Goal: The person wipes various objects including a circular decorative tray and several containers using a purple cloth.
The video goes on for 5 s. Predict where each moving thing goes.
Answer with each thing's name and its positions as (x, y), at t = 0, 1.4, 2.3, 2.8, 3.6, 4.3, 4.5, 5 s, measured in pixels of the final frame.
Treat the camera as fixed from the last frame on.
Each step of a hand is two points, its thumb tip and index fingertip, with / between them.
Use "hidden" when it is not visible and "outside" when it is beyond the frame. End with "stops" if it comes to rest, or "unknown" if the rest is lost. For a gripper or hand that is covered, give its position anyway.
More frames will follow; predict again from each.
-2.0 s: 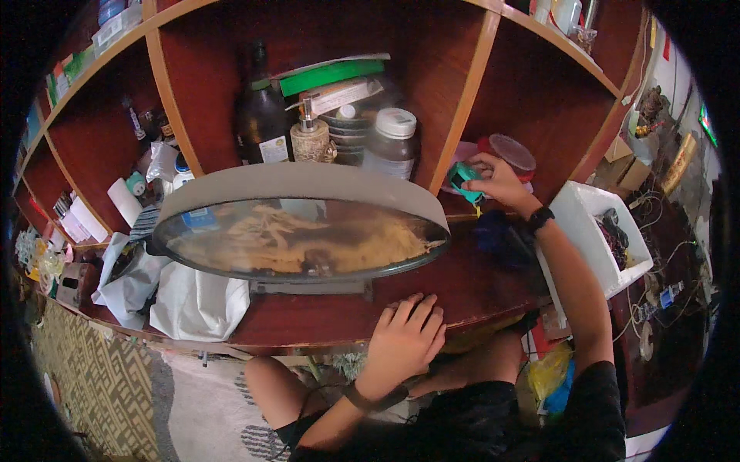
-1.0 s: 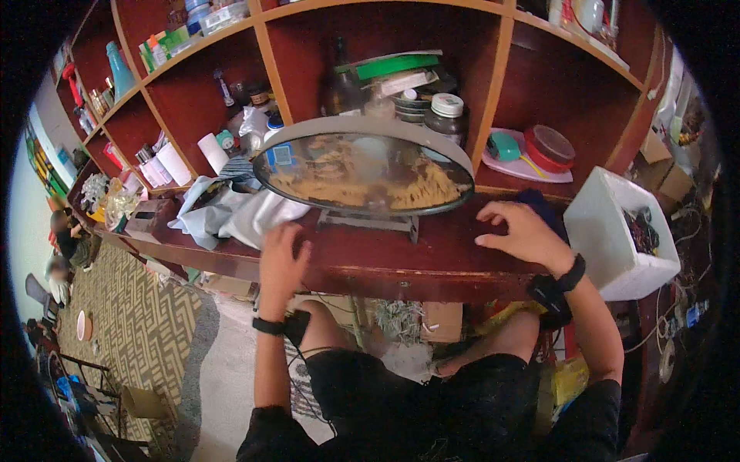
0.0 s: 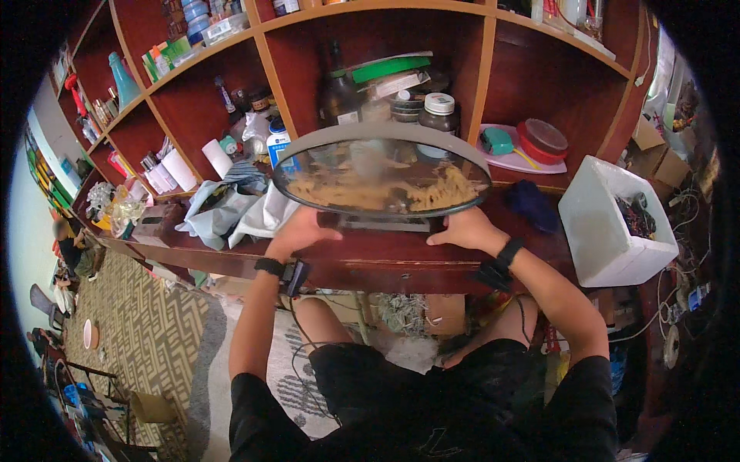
oval black-framed glass diorama: (382, 173) (469, 187) (471, 193) (464, 192) (448, 185) (436, 187) (403, 197) (432, 184)
purple cloth: (532, 204) (571, 196) (447, 159) (427, 155) (546, 170) (473, 139) (497, 155) (372, 168)
left hand: (340, 238)/(339, 198) (338, 205)/(332, 180) (334, 211)/(331, 197) (334, 210)/(317, 196) (348, 210)/(351, 189) (363, 205)/(361, 183) (364, 208)/(363, 183) (306, 200)/(302, 167)
right hand: (432, 243)/(433, 198) (579, 184)/(575, 177) (340, 179)/(353, 152) (337, 184)/(345, 152) (557, 167)/(558, 158) (474, 142)/(483, 121) (396, 165)/(411, 141) (404, 156)/(420, 113)

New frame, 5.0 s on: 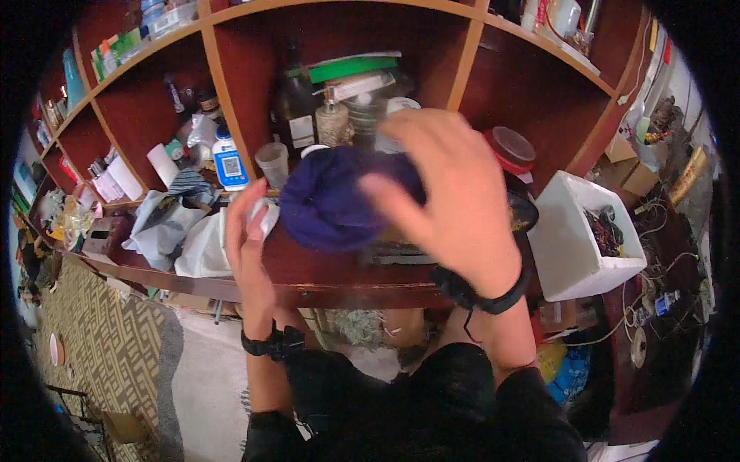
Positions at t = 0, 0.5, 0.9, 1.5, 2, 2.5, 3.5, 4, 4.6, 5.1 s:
oval black-framed glass diorama: (405, 219) (407, 212) (411, 210) (421, 209) (418, 201) (410, 203) (414, 193) (431, 198) (421, 192) (428, 181)
purple cloth: (333, 199) (336, 197) (338, 231) (323, 284) (370, 263) (423, 282) (367, 246) (501, 258) (505, 268) (466, 289)
left hand: (257, 225)/(253, 184) (302, 211)/(299, 189) (358, 241)/(347, 223) (349, 302)/(345, 292) (404, 273)/(403, 270) (475, 272)/(476, 250) (349, 244)/(352, 235) (481, 264)/(481, 251) (477, 279)/(480, 271) (456, 282)/(455, 273)
right hand: (373, 186)/(396, 132) (409, 189)/(449, 132) (407, 182)/(448, 143) (413, 193)/(451, 154) (410, 194)/(448, 147) (413, 194)/(449, 148) (407, 185)/(446, 147) (394, 187)/(435, 147) (395, 168)/(422, 135) (496, 279)/(510, 248)

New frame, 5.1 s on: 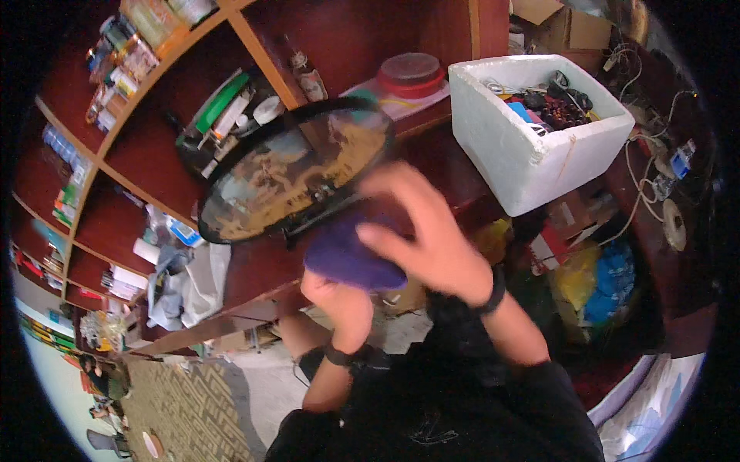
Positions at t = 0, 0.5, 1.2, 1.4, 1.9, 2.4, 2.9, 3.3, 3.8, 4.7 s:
oval black-framed glass diorama: (296, 171) (296, 171) (279, 222) (273, 256) (239, 270) (235, 272) (249, 269) (254, 277) (255, 274) (230, 252)
purple cloth: (353, 254) (401, 244) (449, 247) (396, 264) (321, 317) (277, 305) (266, 210) (255, 199) (316, 292) (253, 309)
left hand: (357, 248)/(350, 240) (279, 203)/(298, 194) (194, 171)/(231, 173) (227, 178)/(236, 147) (206, 205)/(222, 192) (198, 220)/(221, 183) (214, 207)/(232, 158) (211, 208)/(232, 184) (210, 202)/(226, 197) (204, 218)/(207, 154)
right hand: (366, 234)/(371, 192) (435, 224)/(423, 211) (479, 222)/(448, 201) (409, 263)/(406, 221) (318, 332)/(328, 298) (280, 319)/(276, 280) (257, 196)/(257, 179) (252, 188)/(253, 170) (296, 274)/(299, 269) (242, 278)/(228, 269)

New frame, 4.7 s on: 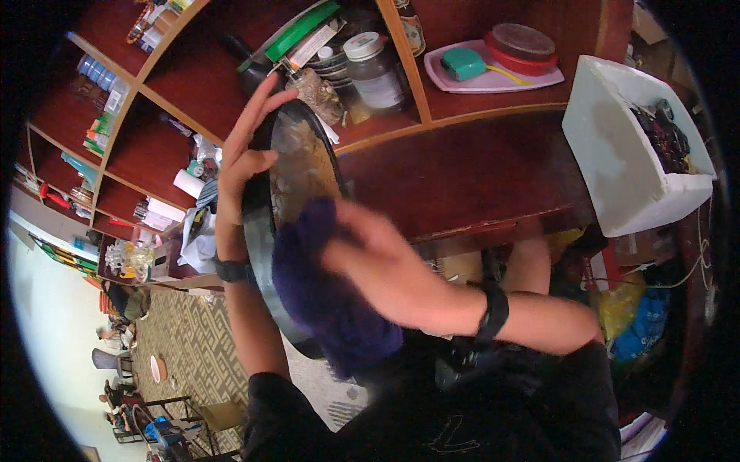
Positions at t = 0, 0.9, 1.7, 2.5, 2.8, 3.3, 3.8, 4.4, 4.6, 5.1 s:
oval black-framed glass diorama: (295, 202) (307, 231) (309, 236) (374, 195) (363, 192) (372, 118) (361, 131) (355, 135) (347, 140) (336, 144)
purple cloth: (324, 289) (348, 173) (399, 286) (472, 229) (496, 210) (472, 205) (461, 198) (441, 196) (436, 194) (471, 204)
left hand: (270, 159)/(284, 80) (269, 150)/(272, 144) (239, 151)/(266, 145) (273, 99)/(286, 104) (247, 102)/(270, 107) (278, 70)/(271, 76) (276, 87)/(275, 82) (289, 108)/(275, 99) (286, 98)/(269, 127) (275, 99)/(284, 118)
right hand: (316, 247)/(298, 231) (357, 191)/(354, 169) (400, 331)/(383, 325) (468, 243)/(484, 209) (502, 219)/(513, 190) (482, 178)/(486, 154) (419, 221)/(419, 193) (447, 213)/(438, 193) (438, 208)/(425, 187) (423, 210)/(420, 199)

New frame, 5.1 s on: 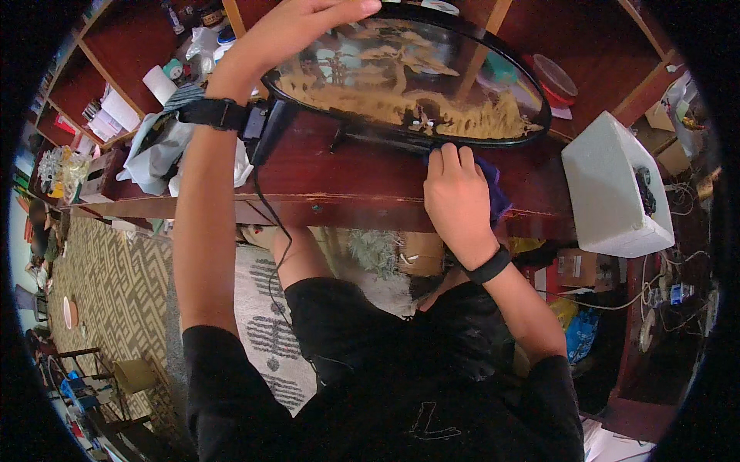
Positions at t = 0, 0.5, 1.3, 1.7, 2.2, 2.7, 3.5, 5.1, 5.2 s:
oval black-framed glass diorama: (405, 79) (397, 68) (401, 70) (422, 72) (419, 65) (410, 64) (472, 74) (531, 89) (531, 89)
purple cloth: (488, 185) (396, 161) (344, 153) (372, 161) (480, 182) (526, 169) (512, 155) (517, 185) (518, 185)
left hand: (376, 4)/(354, 30) (381, 9)/(358, 27) (347, 11)/(321, 39) (348, 8)/(335, 16) (270, 37)/(288, 34) (258, 44)/(290, 47) (340, 30)/(360, 32) (346, 78)/(346, 57) (346, 77)/(347, 56)
right hand: (438, 177)/(439, 166) (331, 167)/(329, 153) (290, 158)/(298, 143) (337, 181)/(345, 171) (488, 153)/(484, 153) (536, 136)/(542, 127) (509, 167)/(522, 150) (508, 196)/(524, 180) (508, 196)/(524, 180)

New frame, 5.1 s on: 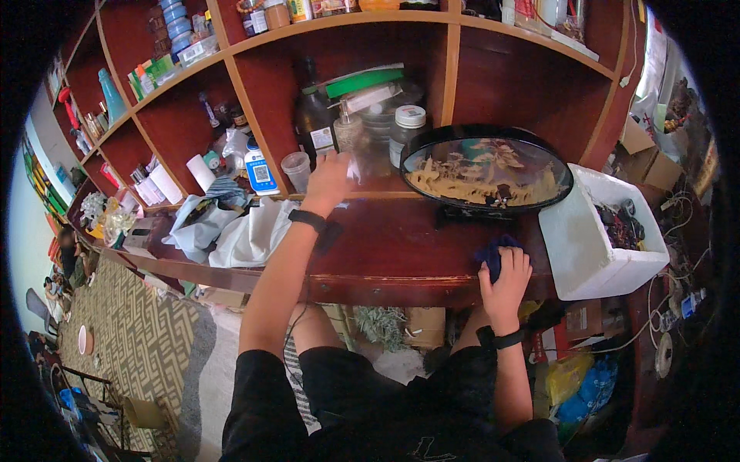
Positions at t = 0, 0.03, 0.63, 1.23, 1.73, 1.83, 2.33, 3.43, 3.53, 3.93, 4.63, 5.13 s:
white toilet paper roll: (349, 169) (349, 168) (407, 230) (410, 239) (408, 244) (428, 244) (541, 228) (535, 232) (536, 231) (536, 229) stops
left hand: (348, 180)/(347, 162) (348, 180)/(348, 161) (403, 251)/(407, 222) (416, 255)/(400, 214) (415, 252)/(407, 219) (434, 250)/(429, 216) (540, 239)/(548, 215) (539, 216)/(546, 214) (538, 216)/(543, 214) (537, 219)/(540, 215) (326, 106)/(325, 101) (353, 107)/(348, 107)
right hand: (486, 266)/(500, 250) (486, 266)/(500, 250) (485, 266)/(498, 250) (486, 264)/(500, 249) (481, 265)/(496, 249) (481, 266)/(495, 250) (473, 269)/(491, 251) (472, 271)/(489, 255) (473, 271)/(489, 255) (472, 270)/(490, 251) (484, 266)/(499, 252) (483, 268)/(498, 253)

